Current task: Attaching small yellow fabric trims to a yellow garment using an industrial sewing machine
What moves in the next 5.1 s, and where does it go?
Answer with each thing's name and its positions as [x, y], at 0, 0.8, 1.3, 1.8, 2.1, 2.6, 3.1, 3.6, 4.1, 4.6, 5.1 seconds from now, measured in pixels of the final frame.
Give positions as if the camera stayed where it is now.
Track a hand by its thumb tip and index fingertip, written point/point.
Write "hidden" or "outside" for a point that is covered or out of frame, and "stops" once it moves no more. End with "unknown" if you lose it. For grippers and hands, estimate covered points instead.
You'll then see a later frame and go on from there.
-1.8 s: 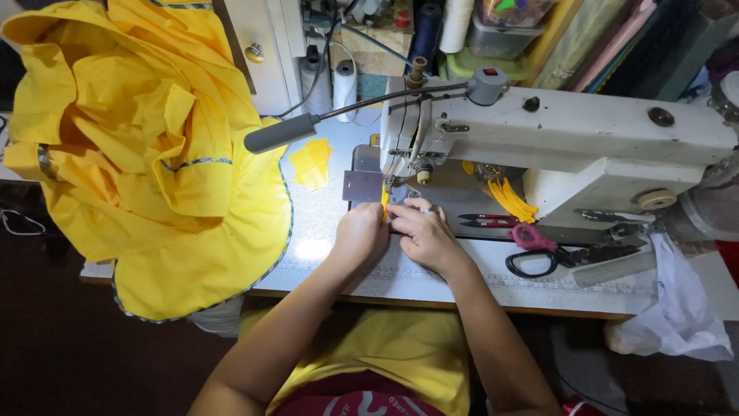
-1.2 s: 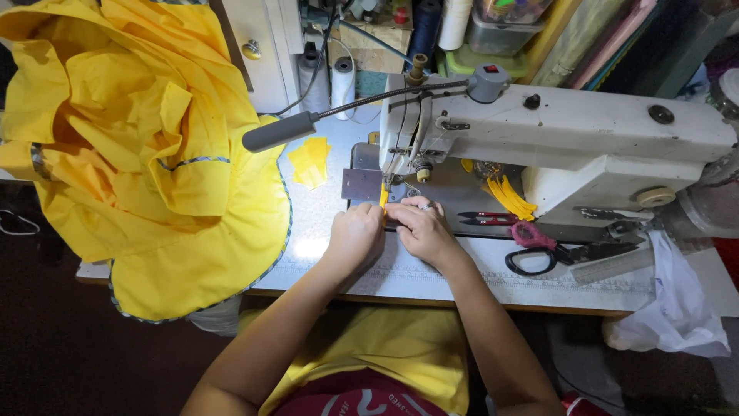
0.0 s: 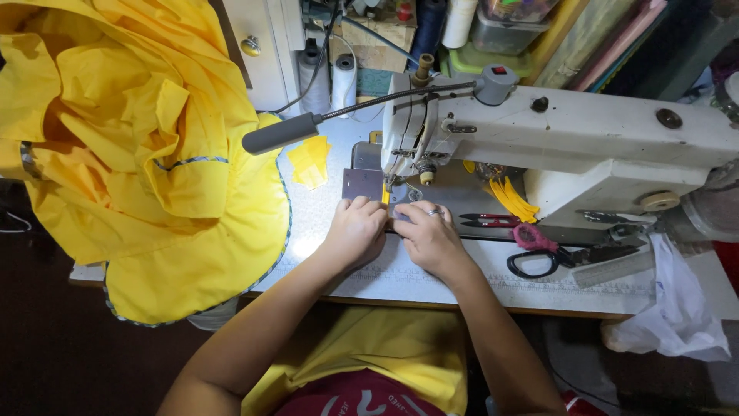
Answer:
red thread snips: [491, 221] [461, 206] [406, 207] [401, 206] [399, 209] [397, 216] [398, 216] [397, 214] [397, 210] [398, 202] [401, 211]
right hand: [410, 238]/[393, 227] [468, 208]/[463, 201] [411, 214]/[410, 208] [404, 212]/[404, 207] [401, 213]/[401, 208] [401, 221]/[402, 212] [402, 220]/[401, 212] [403, 218]/[402, 214] [401, 216]/[404, 220] [400, 210]/[406, 217] [406, 217]/[408, 212]

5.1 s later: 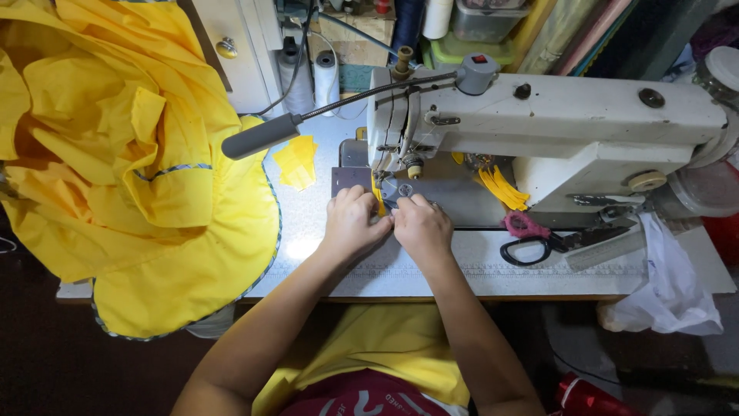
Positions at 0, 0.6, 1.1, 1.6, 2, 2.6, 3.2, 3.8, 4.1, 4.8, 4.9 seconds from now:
left hand: [384, 220]/[373, 213] [371, 216]/[370, 213] [371, 217]/[372, 215] [360, 219]/[367, 218] [362, 210]/[372, 202] stops
right hand: [397, 212]/[399, 207] [397, 220]/[396, 212] [395, 224]/[398, 224] [396, 223]/[397, 219] [397, 225]/[397, 216] [395, 224]/[396, 214] [405, 218]/[406, 209] [397, 216]/[399, 207] [395, 217]/[398, 207] stops

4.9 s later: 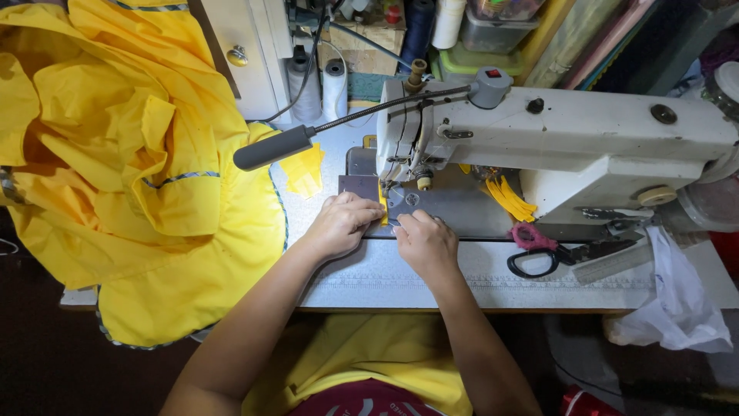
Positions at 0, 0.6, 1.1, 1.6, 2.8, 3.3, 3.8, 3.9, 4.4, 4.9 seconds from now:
red thread snips: [397, 222] [401, 222] [399, 226] [450, 222] [460, 223] stops
right hand: [402, 232]/[400, 221] [408, 231]/[405, 220] [403, 230]/[401, 221] [448, 230]/[455, 214] [384, 211]/[386, 212] [388, 212]/[387, 215] [397, 221]/[389, 225] [398, 222]/[389, 226] [397, 226]/[386, 224] [391, 222]/[387, 217]

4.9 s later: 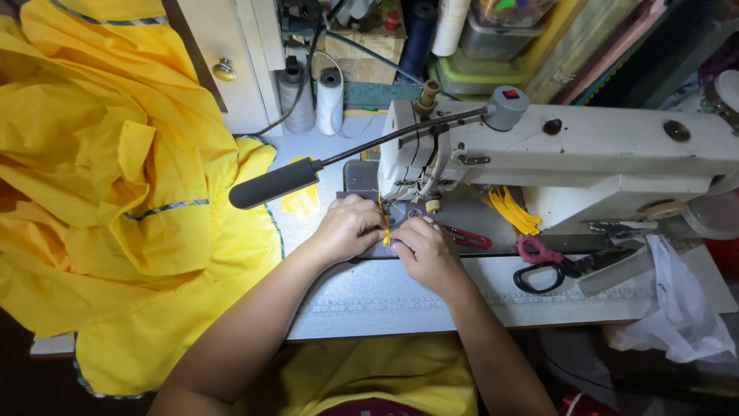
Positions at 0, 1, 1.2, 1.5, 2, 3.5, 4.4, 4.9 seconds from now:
left hand: [382, 236]/[379, 232] [378, 239]/[377, 236] [380, 242]/[375, 235] [384, 243]/[377, 238] [380, 240]/[377, 237] [385, 241]/[380, 241] [370, 249]/[382, 241] [367, 244]/[383, 244]
right hand: [397, 243]/[392, 238] [405, 241]/[397, 244] [405, 243]/[397, 249] [401, 237]/[395, 235] [395, 239]/[400, 240] [412, 248]/[405, 255] [410, 250]/[400, 254] [409, 248]/[399, 253]

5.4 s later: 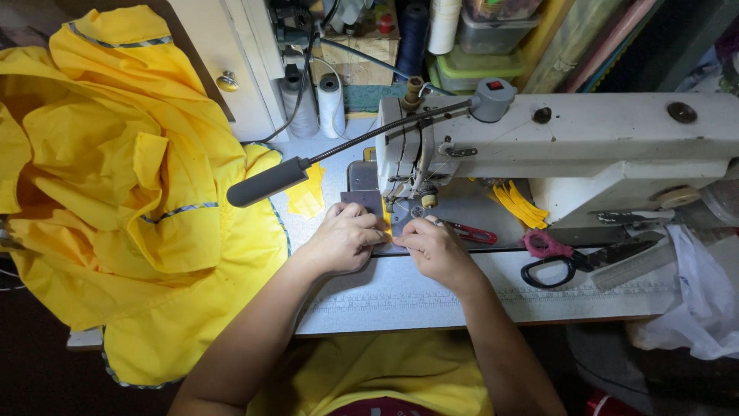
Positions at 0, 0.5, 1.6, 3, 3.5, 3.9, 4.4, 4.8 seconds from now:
narrow yellow fabric strip: [387, 220] [387, 222] [387, 218] [378, 181] [369, 189] [362, 202] [383, 238] [382, 249]
left hand: [369, 246]/[378, 244] [370, 251]/[381, 243] [375, 243]/[385, 233] [376, 178]/[377, 172] [361, 184]/[361, 174] [342, 193]/[345, 188] [373, 268]/[376, 259] [378, 244]/[382, 237]
right hand: [408, 240]/[397, 246] [412, 242]/[393, 241] [411, 237]/[396, 234] [413, 223]/[406, 219] [411, 222]/[405, 220] [415, 218]/[408, 217] [387, 277]/[376, 263] [384, 278]/[381, 260]

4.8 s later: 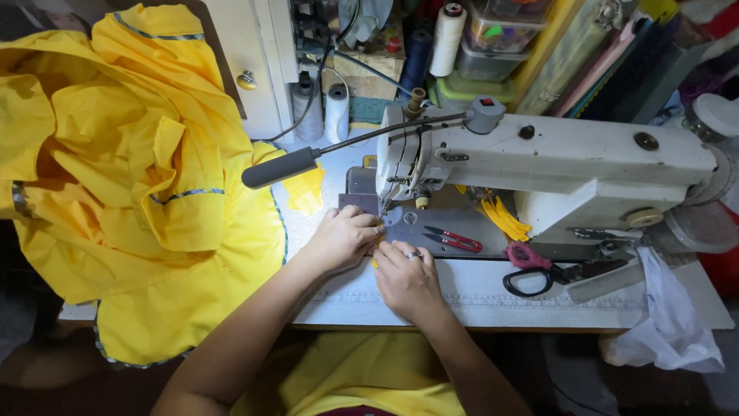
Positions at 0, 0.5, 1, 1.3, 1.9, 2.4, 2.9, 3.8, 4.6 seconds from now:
narrow yellow fabric strip: [376, 245] [384, 237] [388, 220] [386, 225] [387, 241] [387, 234] [386, 236] [387, 231] [385, 228]
left hand: [373, 241]/[377, 235] [383, 227]/[373, 218] [377, 222]/[372, 213] [378, 222]/[371, 209] [377, 221]/[370, 206] [373, 213]/[368, 200] [377, 226]/[381, 225] [375, 232]/[376, 227] [375, 236]/[375, 231]
right hand: [377, 271]/[375, 255] [381, 272]/[379, 258] [387, 247]/[383, 231] [381, 255]/[380, 240] [382, 249]/[383, 231] [378, 247]/[384, 224] [378, 250]/[386, 226] [379, 261]/[386, 242] [378, 260]/[383, 241]

